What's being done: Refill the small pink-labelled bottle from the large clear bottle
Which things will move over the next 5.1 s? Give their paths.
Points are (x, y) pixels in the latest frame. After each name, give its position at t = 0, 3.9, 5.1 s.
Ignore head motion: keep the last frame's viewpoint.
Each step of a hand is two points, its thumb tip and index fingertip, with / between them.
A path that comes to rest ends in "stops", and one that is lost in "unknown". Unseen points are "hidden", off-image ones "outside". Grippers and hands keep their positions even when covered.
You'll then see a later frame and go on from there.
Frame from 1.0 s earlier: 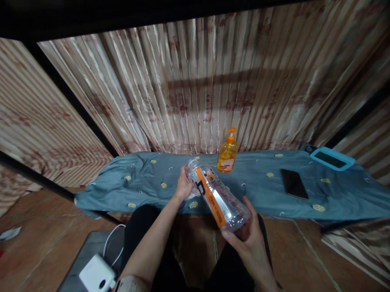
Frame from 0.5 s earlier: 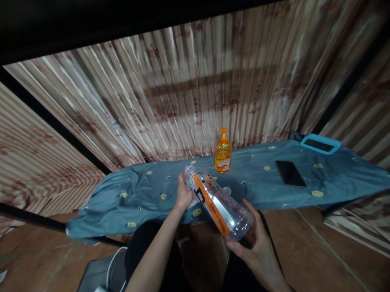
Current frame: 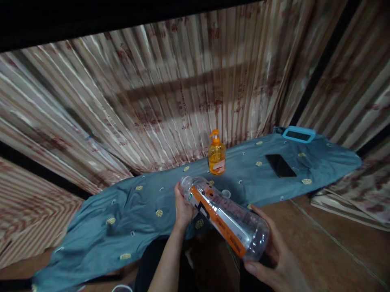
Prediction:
large clear bottle with orange label: (227, 220) (238, 212) (238, 212)
right hand: (242, 256)/(251, 209) (249, 242)/(264, 198) (249, 242)/(265, 199)

